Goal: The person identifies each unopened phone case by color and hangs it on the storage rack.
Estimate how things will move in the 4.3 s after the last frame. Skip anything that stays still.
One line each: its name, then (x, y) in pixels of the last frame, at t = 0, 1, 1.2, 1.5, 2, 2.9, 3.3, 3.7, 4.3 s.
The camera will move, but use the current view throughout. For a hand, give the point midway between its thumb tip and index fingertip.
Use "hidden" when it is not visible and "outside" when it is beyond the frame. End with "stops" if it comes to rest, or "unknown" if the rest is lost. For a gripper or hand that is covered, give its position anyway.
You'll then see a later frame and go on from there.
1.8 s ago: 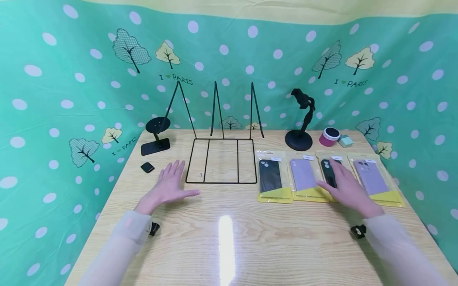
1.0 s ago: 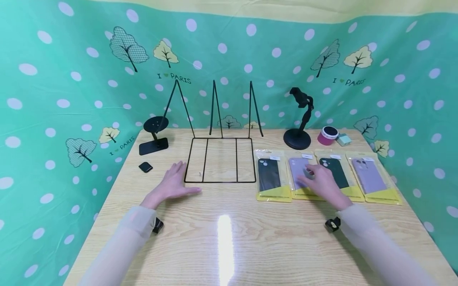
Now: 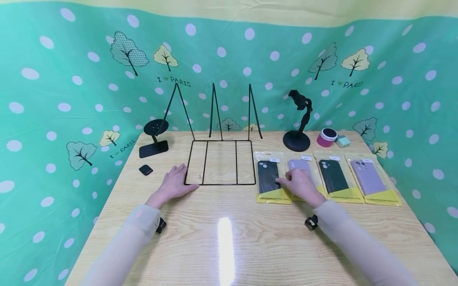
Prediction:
black phone case in yellow pouch: (271, 177) (270, 177) (270, 178) (270, 177) (270, 177) (271, 171) (263, 174) (257, 176) (243, 182)
right hand: (282, 183) (274, 182) (274, 179) (275, 178) (278, 175) (279, 168) (273, 171) (266, 173) (253, 182)

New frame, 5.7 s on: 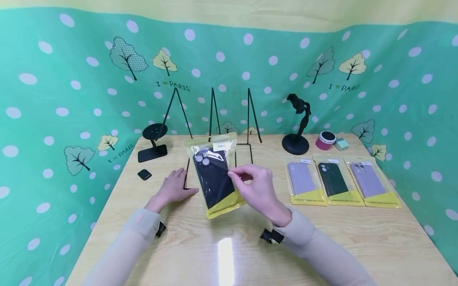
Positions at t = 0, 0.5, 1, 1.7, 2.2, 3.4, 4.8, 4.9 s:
black phone case in yellow pouch: (215, 176) (213, 164) (215, 153) (214, 133) (211, 123) (213, 119) stops
right hand: (226, 175) (223, 164) (224, 151) (220, 133) (218, 123) (221, 121) (246, 140) (248, 141)

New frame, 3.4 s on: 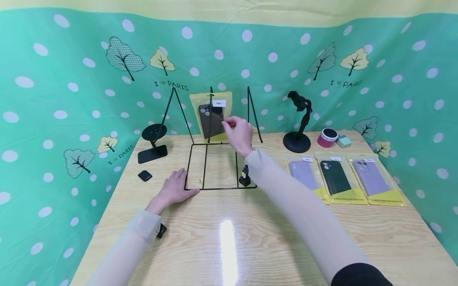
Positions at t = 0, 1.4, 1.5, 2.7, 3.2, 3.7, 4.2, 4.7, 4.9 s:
right hand: (220, 120) (246, 139) (248, 140) (305, 164) (305, 176) (304, 178) (311, 173) (310, 170) (309, 169)

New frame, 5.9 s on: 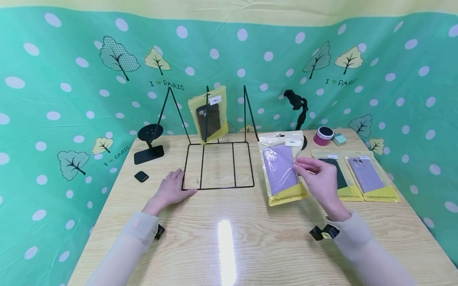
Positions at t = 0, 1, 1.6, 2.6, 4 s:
purple phone case in yellow pouch: (282, 168) (269, 178) (263, 172) (255, 153) (246, 125)
right hand: (294, 163) (285, 176) (279, 169) (267, 151) (256, 120)

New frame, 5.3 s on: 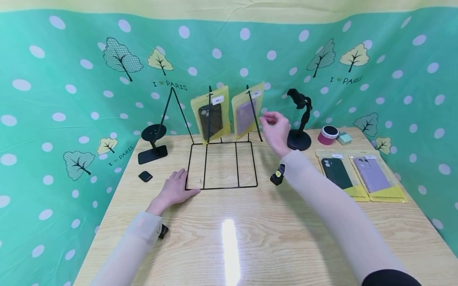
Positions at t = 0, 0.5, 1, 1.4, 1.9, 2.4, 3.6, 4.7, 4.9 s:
dark green phone case in yellow pouch: (339, 175) (339, 175) (339, 175) (339, 175) (339, 175) (338, 175) (325, 175) (300, 171) (293, 172)
right hand: (260, 115) (268, 127) (288, 144) (319, 161) (342, 171) (339, 181) (336, 174) (311, 164) (306, 166)

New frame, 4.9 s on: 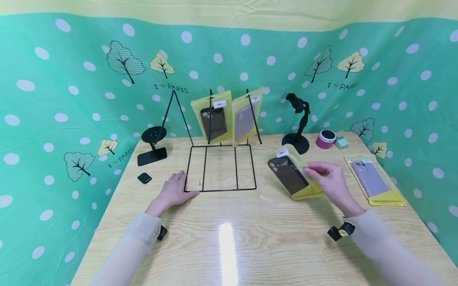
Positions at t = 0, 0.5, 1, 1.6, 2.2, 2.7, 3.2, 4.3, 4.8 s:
dark green phone case in yellow pouch: (291, 173) (269, 178) (247, 180) (230, 177) (221, 175) (216, 173) (215, 169) (212, 140) (214, 138)
right hand: (304, 168) (284, 174) (264, 176) (248, 174) (238, 172) (233, 169) (233, 165) (226, 141) (228, 141)

